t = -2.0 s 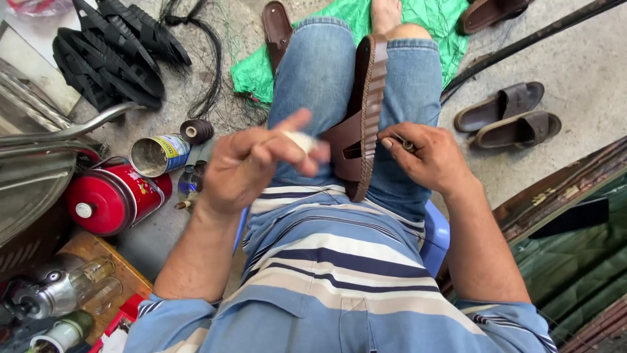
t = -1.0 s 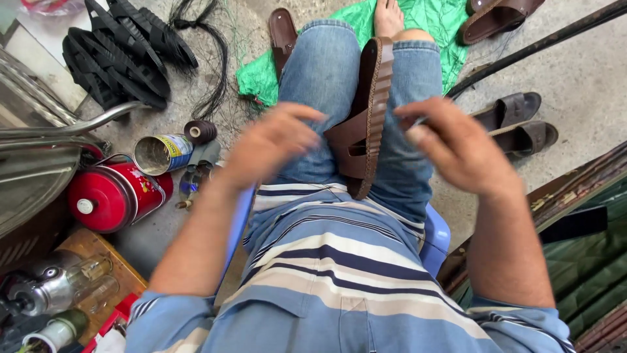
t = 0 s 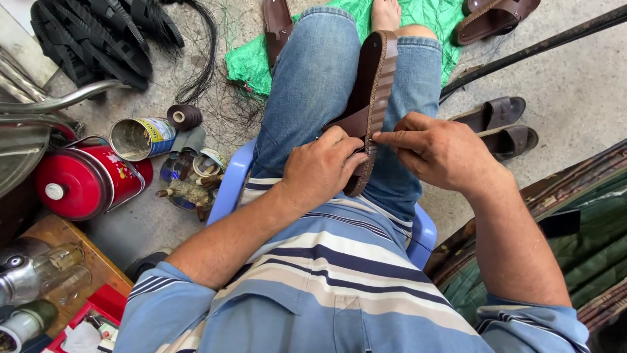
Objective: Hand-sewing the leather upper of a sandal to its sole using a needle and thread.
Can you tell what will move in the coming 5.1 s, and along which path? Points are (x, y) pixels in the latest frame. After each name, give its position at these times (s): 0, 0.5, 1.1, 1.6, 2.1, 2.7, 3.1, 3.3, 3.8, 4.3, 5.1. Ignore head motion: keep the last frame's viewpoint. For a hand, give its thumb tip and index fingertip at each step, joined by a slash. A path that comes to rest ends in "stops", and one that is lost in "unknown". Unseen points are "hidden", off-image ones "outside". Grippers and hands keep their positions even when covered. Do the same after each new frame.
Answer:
brass-handled sewing awl: (386, 143) (384, 144) (375, 139) (378, 140) (380, 138) (411, 138) (419, 136) (415, 140) (366, 153) (508, 107) (412, 138)
dark sewing thread: hidden hidden hidden hidden (357, 140) (354, 142) (352, 143) (358, 149) (344, 150) (344, 142) (353, 144)
left hand: (362, 156)/(360, 146) (372, 152)/(373, 148) (362, 151)/(363, 146) (351, 152)/(361, 149) (348, 145)/(350, 127) (358, 134)/(377, 115) (349, 156)/(358, 130) (346, 161)/(362, 136) (340, 158)/(342, 132) (326, 152)/(327, 148) (335, 151)/(354, 137)
right hand: (401, 152)/(381, 138) (392, 158)/(384, 149) (381, 148)/(376, 140) (385, 150)/(374, 137) (384, 145)/(377, 136) (422, 148)/(395, 131) (387, 142)/(389, 133) (386, 144)/(385, 143) (352, 154)/(349, 145) (505, 83)/(523, 59) (387, 135)/(386, 129)

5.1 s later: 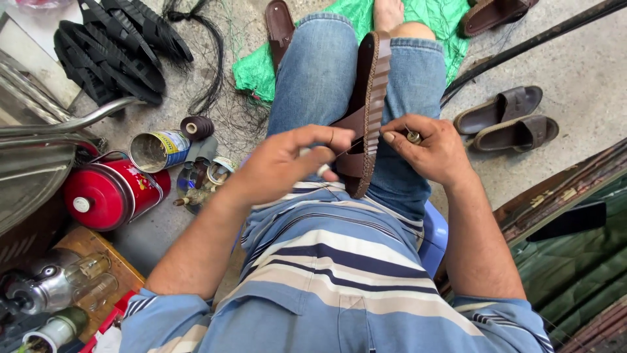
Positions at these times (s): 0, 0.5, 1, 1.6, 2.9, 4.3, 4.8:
brass-handled sewing awl: (412, 136) (414, 140) (436, 105) (388, 139) (386, 138) (377, 137) (390, 135)
left hand: (330, 155)/(348, 140) (343, 152)/(353, 135) (87, 95)/(87, 93) (353, 153)/(341, 137) (366, 155)/(356, 144) (331, 169)/(328, 166) (346, 163)/(350, 158)
right hand: (388, 135)/(386, 128) (387, 141)/(385, 135) (440, 122)/(427, 90) (399, 147)/(377, 131) (401, 144)/(377, 131) (385, 146)/(377, 135) (381, 141)/(378, 129)

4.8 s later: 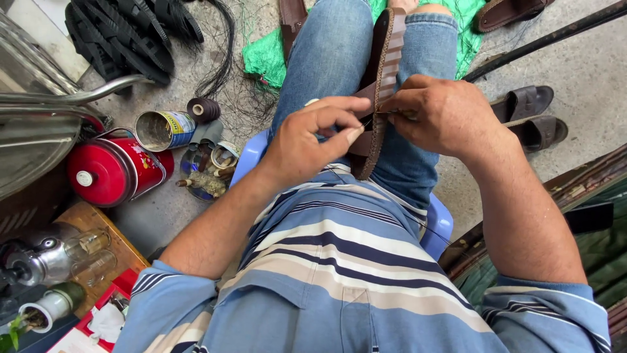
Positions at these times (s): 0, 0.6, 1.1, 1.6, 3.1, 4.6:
brown leather slide sandal: (379, 94) (378, 93) (375, 97) (371, 110) (377, 99) (375, 94)
brass-handled sewing awl: (400, 114) (396, 113) (389, 99) hidden hidden hidden
left hand: (355, 135)/(359, 130) (356, 123)/(356, 102) (357, 130)/(353, 111) (354, 128)/(354, 114) (362, 141)/(366, 138) (358, 129)/(365, 109)
right hand: (390, 119)/(388, 108) (395, 119)/(390, 109) (394, 106)/(382, 106) (384, 108)/(382, 110) (389, 109)/(383, 104) (390, 125)/(398, 122)

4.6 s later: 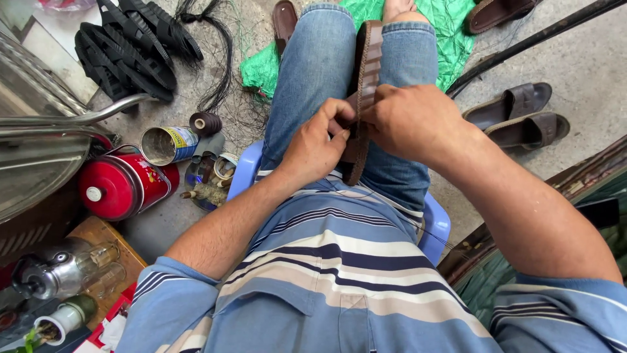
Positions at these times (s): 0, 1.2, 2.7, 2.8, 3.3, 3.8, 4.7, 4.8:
brass-handled sewing awl: hidden (420, 112) (426, 105) (546, 89) (400, 113) (400, 121) (407, 121) (424, 122)
dark sewing thread: hidden (349, 114) (352, 125) (407, 102) (350, 129) (359, 132) (359, 130) hidden
left hand: (346, 135)/(351, 115) (363, 115)/(357, 100) (339, 114)/(343, 120) (335, 121)/(336, 132) (333, 145)/(337, 145) (337, 140)/(354, 131) (341, 148)/(350, 131) (311, 154)/(325, 155)
right hand: (374, 129)/(383, 126) (393, 119)/(394, 122) (430, 77)/(436, 85) (606, 51)/(596, 41) (385, 110)/(388, 101) (382, 118)/(382, 112) (382, 122)/(382, 118) (397, 129)/(397, 118)

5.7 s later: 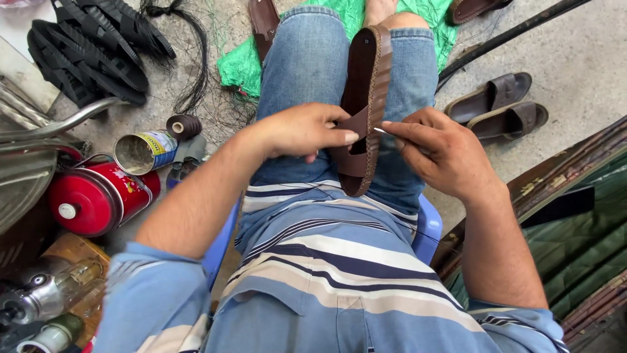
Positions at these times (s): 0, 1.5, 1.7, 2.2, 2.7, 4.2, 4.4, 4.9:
brown leather slide sandal: (363, 112) (370, 117) (369, 116) (378, 120) (368, 117) (367, 109) stops
brass-handled sewing awl: (394, 135) (397, 167) (397, 167) (400, 172) (392, 169) hidden (376, 138) (379, 137)
left hand: (355, 136)/(356, 138) (358, 150)/(347, 142) (356, 149)/(345, 139) (357, 107)/(355, 91) (53, 37)/(41, 25) (366, 146)/(377, 111) (339, 142)/(354, 111) (323, 146)/(325, 121)
right hand: (405, 143)/(384, 125) (374, 169)/(389, 158) (375, 168)/(390, 157) (380, 170)/(393, 160) (376, 167)/(386, 156) (382, 147)/(382, 138) stops

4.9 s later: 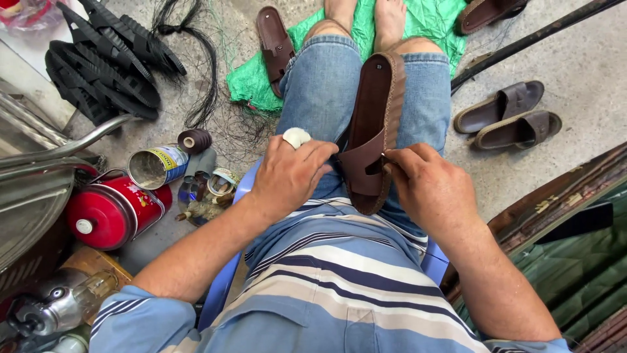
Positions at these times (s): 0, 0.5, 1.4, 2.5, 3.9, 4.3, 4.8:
brass-handled sewing awl: (389, 160) (392, 160) (389, 160) (402, 168) (425, 162) (426, 169) (400, 155)
left hand: (333, 169)/(335, 144) (319, 147)/(321, 146) (353, 148)/(387, 145) (371, 174)/(372, 168) (348, 136)/(369, 125) (336, 123)/(352, 115) (360, 168)/(358, 133)
right hand: (394, 171)/(391, 158) (390, 171)/(390, 157) (392, 176)/(387, 157) (398, 176)/(397, 166) (392, 155)/(393, 150) (396, 169)/(397, 152) (416, 164)/(389, 148)

